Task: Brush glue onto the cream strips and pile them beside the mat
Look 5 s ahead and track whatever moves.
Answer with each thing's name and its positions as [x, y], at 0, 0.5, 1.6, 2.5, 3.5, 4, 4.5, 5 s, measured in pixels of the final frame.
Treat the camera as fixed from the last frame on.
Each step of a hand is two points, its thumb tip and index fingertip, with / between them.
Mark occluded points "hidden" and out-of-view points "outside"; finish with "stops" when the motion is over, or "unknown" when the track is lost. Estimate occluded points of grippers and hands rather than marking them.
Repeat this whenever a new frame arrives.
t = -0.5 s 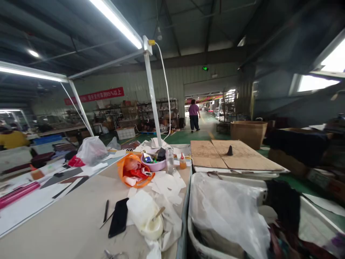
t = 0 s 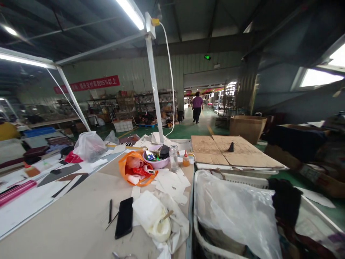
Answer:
yellow-handled glue brush: hidden outside hidden outside [167, 229] [170, 215] [172, 226] hidden

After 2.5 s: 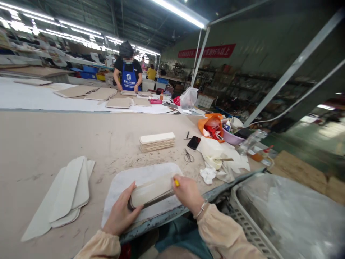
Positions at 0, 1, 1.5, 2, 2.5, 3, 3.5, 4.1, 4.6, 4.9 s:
yellow-handled glue brush: [176, 182] [226, 160] [229, 159] [233, 160] [173, 181] [152, 186] [171, 178] [180, 176] [152, 192] [159, 192]
right hand: [173, 182]/[173, 185] [223, 160]/[221, 161] [227, 158]/[224, 159] [233, 159]/[231, 160] [176, 178]/[175, 180] [152, 182]/[152, 186] [171, 174]/[171, 178] [178, 172]/[179, 175] [153, 186]/[154, 190] [159, 188]/[160, 191]

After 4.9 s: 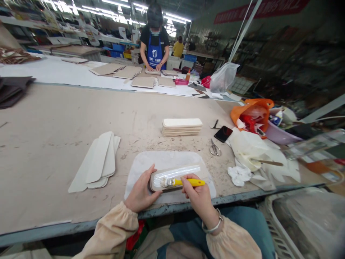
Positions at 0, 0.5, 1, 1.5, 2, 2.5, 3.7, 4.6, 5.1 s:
yellow-handled glue brush: [182, 183] [217, 179] [227, 174] [218, 178] hidden hidden [246, 184] [248, 182] [241, 183]
thin cream strip: [99, 158] [99, 158] [99, 158] [99, 158] [99, 158] [99, 158] [101, 158] [69, 151] [43, 159]
left hand: [158, 190]/[154, 166] [159, 188]/[154, 166] [159, 188]/[155, 166] [158, 188]/[155, 167] [154, 191]/[148, 166] [100, 174]/[94, 169] [100, 174]/[96, 174] [60, 159]/[59, 157] [45, 159]/[48, 158]
right hand: [184, 179]/[183, 182] [217, 175]/[216, 177] [226, 173]/[224, 172] [216, 179]/[213, 176] unknown

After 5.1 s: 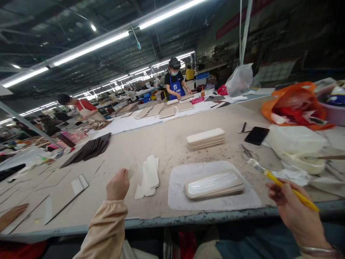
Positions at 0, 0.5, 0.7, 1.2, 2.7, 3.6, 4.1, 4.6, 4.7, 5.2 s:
yellow-handled glue brush: [279, 183] [272, 177] [260, 178] [259, 184] [222, 181] [248, 173] [246, 175] [250, 169] [252, 166] [251, 145]
thin cream strip: [129, 170] [175, 185] [209, 196] [216, 195] [211, 183] [211, 183] [209, 184] [212, 181] [212, 180] [224, 172]
beige rounded backing board: [213, 184] [213, 184] [213, 184] [213, 184] [213, 184] [213, 184] [213, 184] [212, 182] [212, 181] [223, 172]
right hand: [283, 184]/[280, 181] [273, 184]/[268, 180] [264, 190]/[258, 183] [242, 187]/[254, 188] [217, 190]/[219, 189] [235, 178]/[238, 172] [236, 178]/[236, 173] [236, 173]/[244, 172] [236, 169]/[247, 168] [237, 149]/[247, 149]

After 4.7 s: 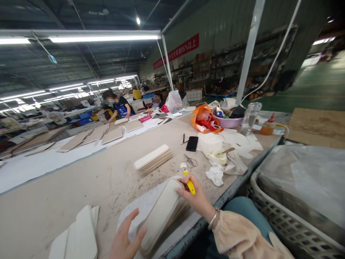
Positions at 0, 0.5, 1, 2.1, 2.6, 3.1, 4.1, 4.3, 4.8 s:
yellow-handled glue brush: [189, 181] [183, 161] [194, 159] [192, 160] [191, 161] [184, 154] [170, 140] [174, 141] [191, 187]
thin cream strip: [162, 214] [169, 199] [181, 196] [181, 199] [179, 202] [158, 179] [151, 156] stops
beige rounded backing board: [162, 215] [172, 198] [184, 194] [182, 198] [180, 201] [157, 179] [151, 157] stops
left hand: [143, 227]/[140, 213] [166, 208]/[164, 212] [172, 205]/[181, 205] [182, 223]/[182, 214] [178, 224]/[178, 215] [143, 190]/[142, 189] [135, 162]/[134, 160] [129, 169]/[128, 167] [151, 257]/[139, 226]
right hand: [178, 190]/[186, 184] [174, 169]/[182, 166] [184, 163]/[191, 160] [184, 165]/[190, 161] [184, 166]/[189, 163] [176, 158]/[181, 155] [166, 145]/[167, 142] [167, 146]/[170, 145] [191, 192]/[189, 189]

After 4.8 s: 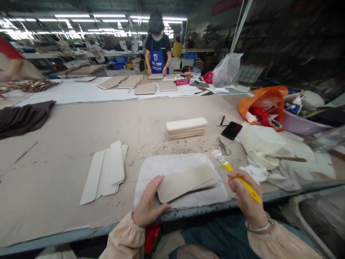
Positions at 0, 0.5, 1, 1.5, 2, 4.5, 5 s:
yellow-handled glue brush: [236, 176] [186, 186] [191, 179] [225, 170] [181, 188] hidden hidden
thin cream strip: [92, 178] [92, 178] [92, 178] [92, 178] [92, 178] [92, 178] [95, 170]
left hand: [168, 206]/[162, 179] [166, 201]/[159, 174] [165, 197]/[157, 172] [165, 195]/[159, 173] [165, 198]/[158, 173] [116, 176]/[112, 178] [91, 184]/[88, 185]
right hand: [234, 181]/[231, 176] [190, 182]/[185, 184] [190, 175]/[189, 179] [223, 166]/[221, 169] [182, 182]/[181, 187] unknown

